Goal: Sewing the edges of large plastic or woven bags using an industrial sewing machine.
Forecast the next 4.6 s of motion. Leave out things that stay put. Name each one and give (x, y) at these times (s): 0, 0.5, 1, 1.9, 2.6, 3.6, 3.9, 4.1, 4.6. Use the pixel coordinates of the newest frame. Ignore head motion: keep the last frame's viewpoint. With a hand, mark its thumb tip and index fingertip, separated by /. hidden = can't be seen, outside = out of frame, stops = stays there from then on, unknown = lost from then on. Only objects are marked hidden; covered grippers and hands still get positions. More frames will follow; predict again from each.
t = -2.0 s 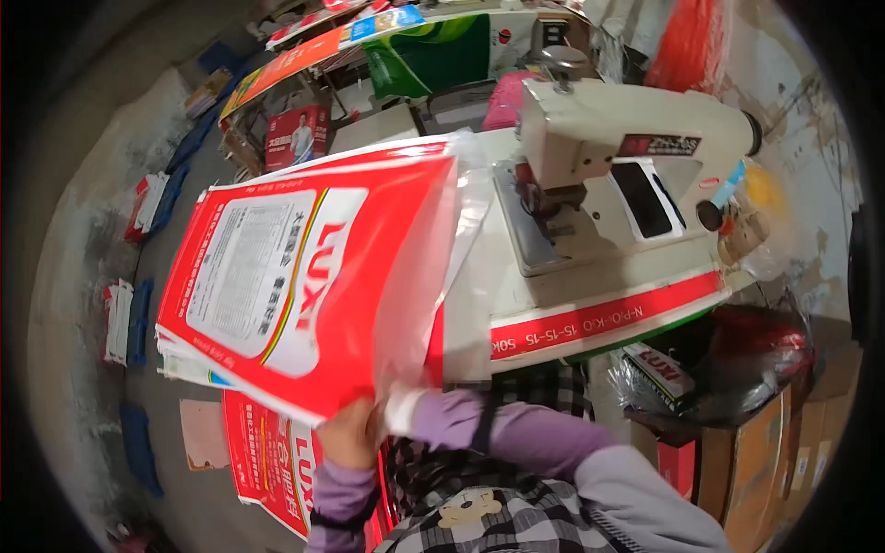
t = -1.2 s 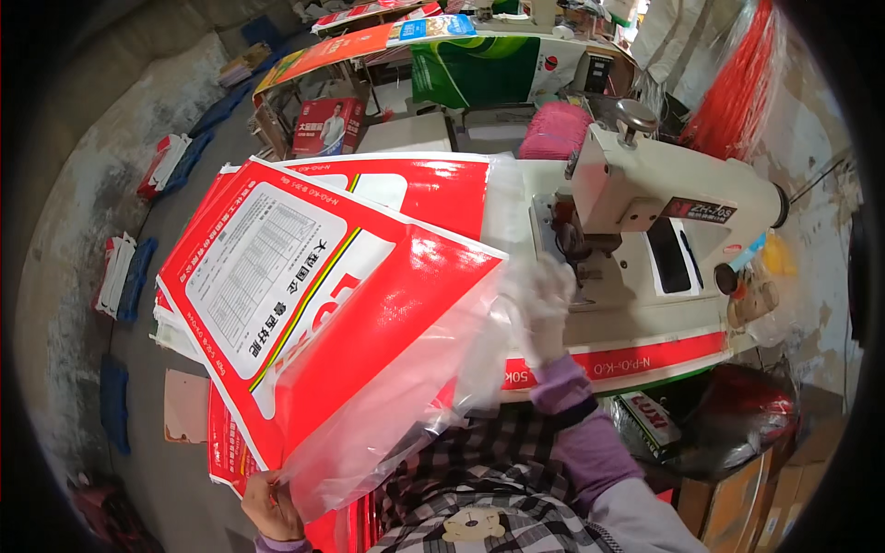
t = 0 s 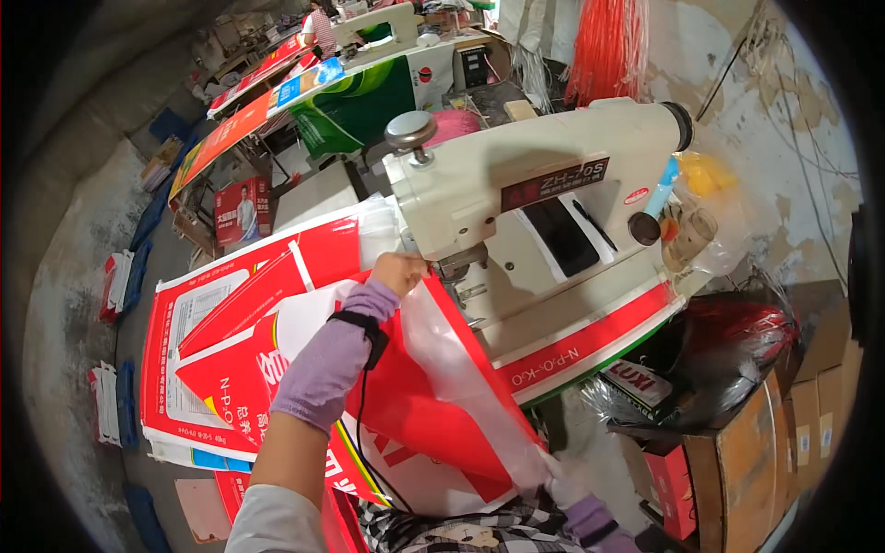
red LUXI woven bag with plastic liner: (371, 394) (341, 309) (301, 365) (376, 367) (346, 354) (327, 299) (350, 342) (267, 361) (234, 374)
left hand: (412, 273)/(426, 273) (436, 363)/(442, 349) (412, 494)/(418, 495) (425, 390)/(428, 380) (446, 503)/(449, 497) (175, 255)/(176, 240) (92, 439)/(80, 433) (220, 470)/(222, 467) (201, 470)/(213, 464)
right hand: (550, 469)/(543, 456) (503, 427)/(495, 406) (418, 418)/(399, 406) (467, 446)/(467, 401) (444, 356)/(455, 316) (455, 401)/(457, 390) (473, 386)/(475, 378) (445, 439)/(439, 428) (345, 491)/(341, 485)

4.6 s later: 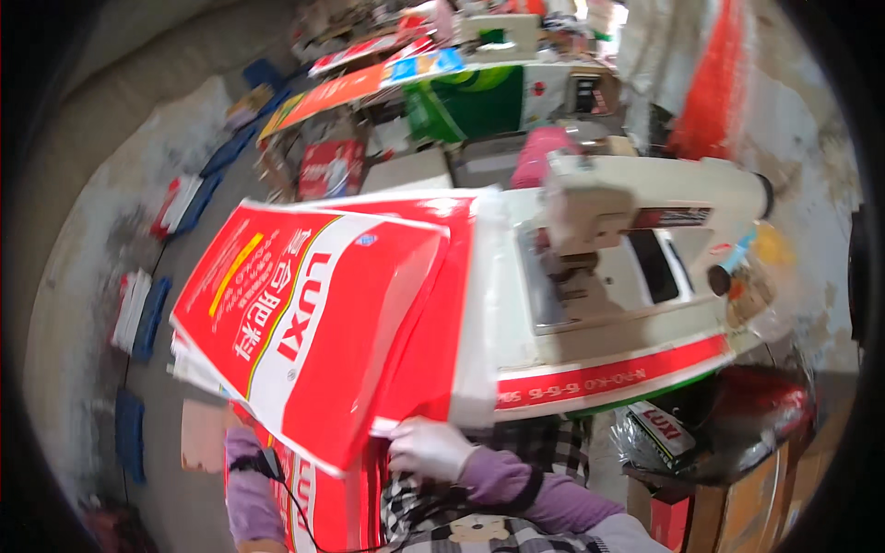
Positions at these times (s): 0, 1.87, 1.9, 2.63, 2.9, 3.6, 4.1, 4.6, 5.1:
red LUXI woven bag with plastic liner: (311, 311) (281, 477) stops
red LUXI woven bag with plastic liner: (429, 325) (349, 298) (349, 298) (326, 305) (322, 308) (316, 310) (309, 304) (282, 316) (323, 335)
left hand: (227, 396)/(240, 395) (476, 372)/(466, 374) (478, 371)/(467, 374) (444, 359)/(436, 363) (441, 361)/(436, 365) (458, 385)/(462, 375) (439, 386)/(437, 381) (419, 377)/(421, 396) (357, 493)/(355, 487)
right hand: (398, 454)/(395, 447) (529, 385)/(518, 380) (541, 358)/(533, 356) (458, 386)/(466, 376) (439, 378)/(453, 352) (469, 370)/(466, 377) (462, 376)/(477, 358) (420, 418)/(417, 413) (398, 362)/(399, 354)

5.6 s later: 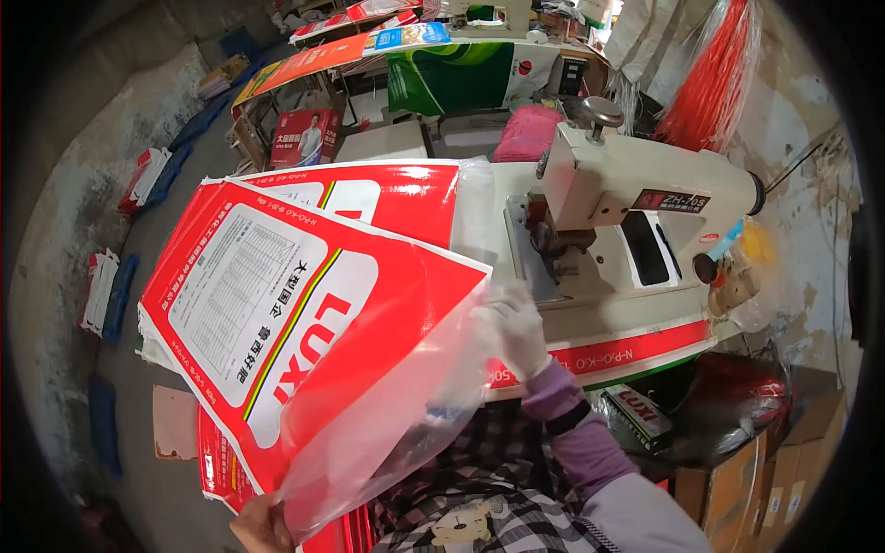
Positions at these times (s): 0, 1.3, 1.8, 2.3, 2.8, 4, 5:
red LUXI woven bag with plastic liner: (311, 339) (451, 340) (431, 206) (416, 282) (439, 316) (421, 293) (414, 293)
left hand: (284, 501)/(277, 503) (499, 247)/(511, 249) (426, 256)/(423, 247) (491, 444)/(495, 430) (512, 489)/(508, 482) (499, 448)/(490, 436) (517, 430)/(516, 427)
right hand: (491, 312)/(490, 299) (565, 460)/(560, 445) (541, 331)/(541, 307) (529, 365)/(504, 348) (547, 447)/(553, 413) (533, 424)/(529, 403) (550, 418)/(543, 398)

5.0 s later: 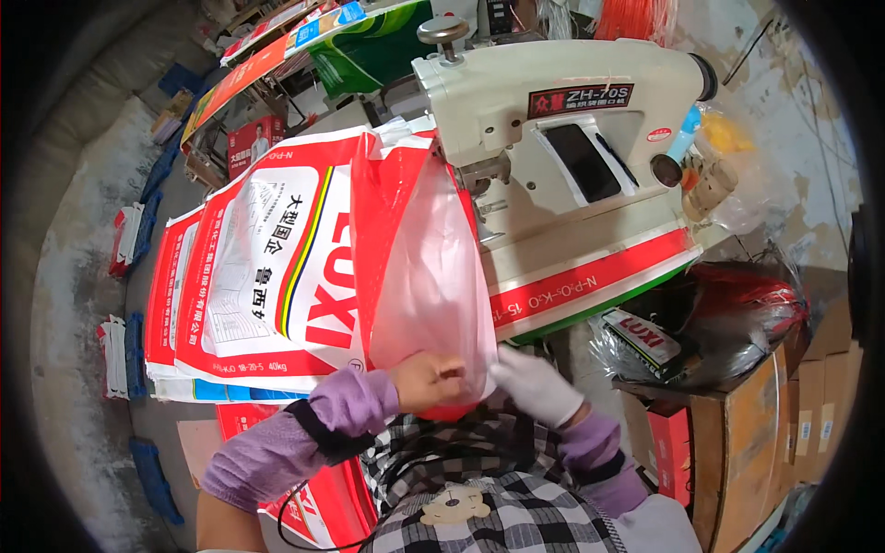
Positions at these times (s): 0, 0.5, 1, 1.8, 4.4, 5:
red LUXI woven bag with plastic liner: (325, 270) (356, 250) (330, 227) (323, 289) hidden hidden
red LUXI woven bag with plastic liner: (169, 290) (169, 290) (169, 290) (169, 290) (236, 275) (236, 274)
left hand: (464, 384)/(468, 381) (315, 293)/(334, 276) (204, 118)/(212, 93) (208, 411)/(205, 413) (385, 310)/(384, 306) (391, 317)/(390, 306)
right hand: (498, 366)/(486, 345) (478, 306)/(483, 259) (461, 273)/(468, 267) (477, 381)/(472, 361) (396, 309)/(408, 309) (411, 307)/(409, 307)

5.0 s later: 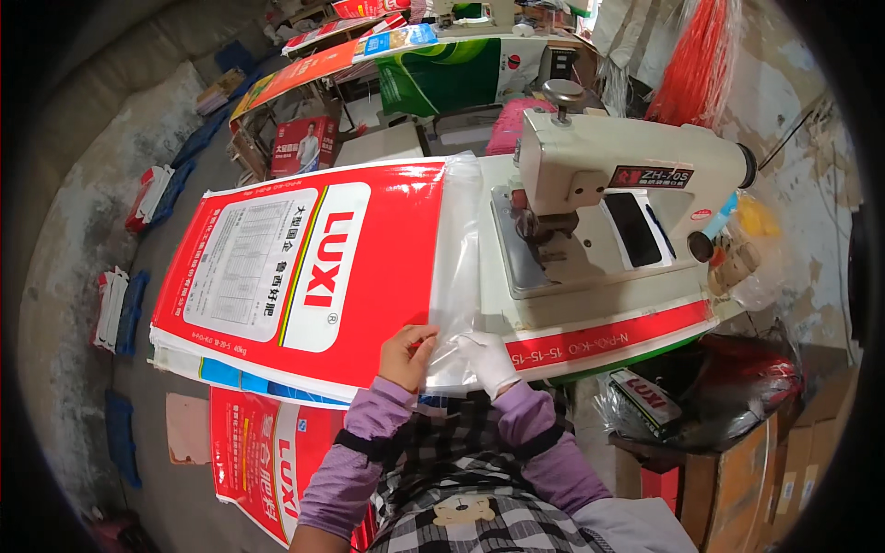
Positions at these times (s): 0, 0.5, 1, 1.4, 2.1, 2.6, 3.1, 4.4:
red LUXI woven bag with plastic liner: (311, 270) (312, 266) (298, 257) (270, 269) (268, 315) (273, 327) (401, 303) (382, 252)
left hand: (435, 343)/(435, 331) (397, 325)/(398, 325) (396, 355)/(388, 349) (374, 369)/(361, 377) (275, 475)/(277, 476) (193, 412)/(192, 403) (445, 213)/(461, 211) (456, 405)/(454, 413)
right hand: (454, 336)/(450, 335) (450, 331)/(456, 336) (387, 364)/(390, 357) (385, 371)/(389, 371) (474, 311)/(465, 307) (404, 340)/(381, 327) (537, 420)/(541, 398) (482, 327)/(475, 312)

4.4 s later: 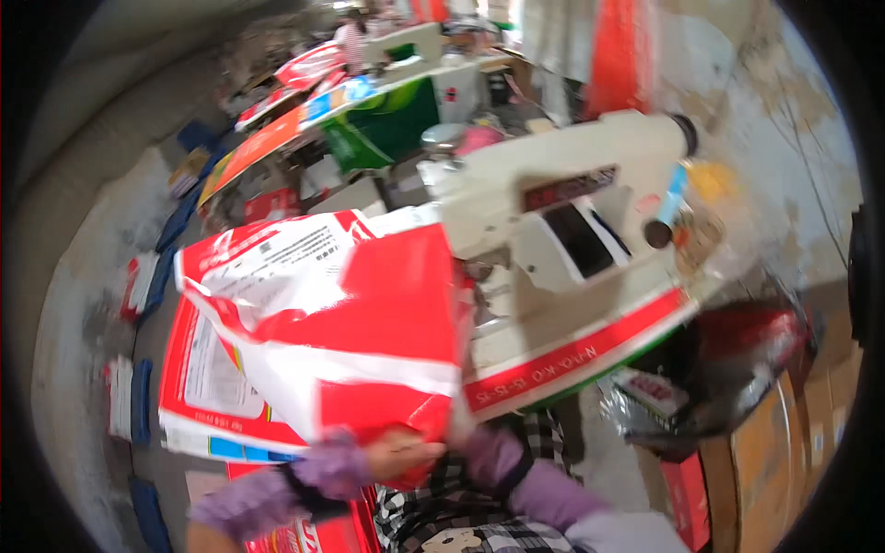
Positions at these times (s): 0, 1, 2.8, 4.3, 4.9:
red LUXI woven bag with plastic liner: (339, 325) (381, 341) (347, 314) (359, 367) (287, 344)
left hand: (439, 450)/(440, 457) (482, 494)/(481, 471) (464, 470)/(474, 456) (257, 454)/(251, 434) (210, 431)/(205, 423)
right hand: (459, 373)/(451, 359) (501, 465)/(516, 419) (485, 391)/(499, 347) (496, 430)/(494, 421) (351, 481)/(342, 457)

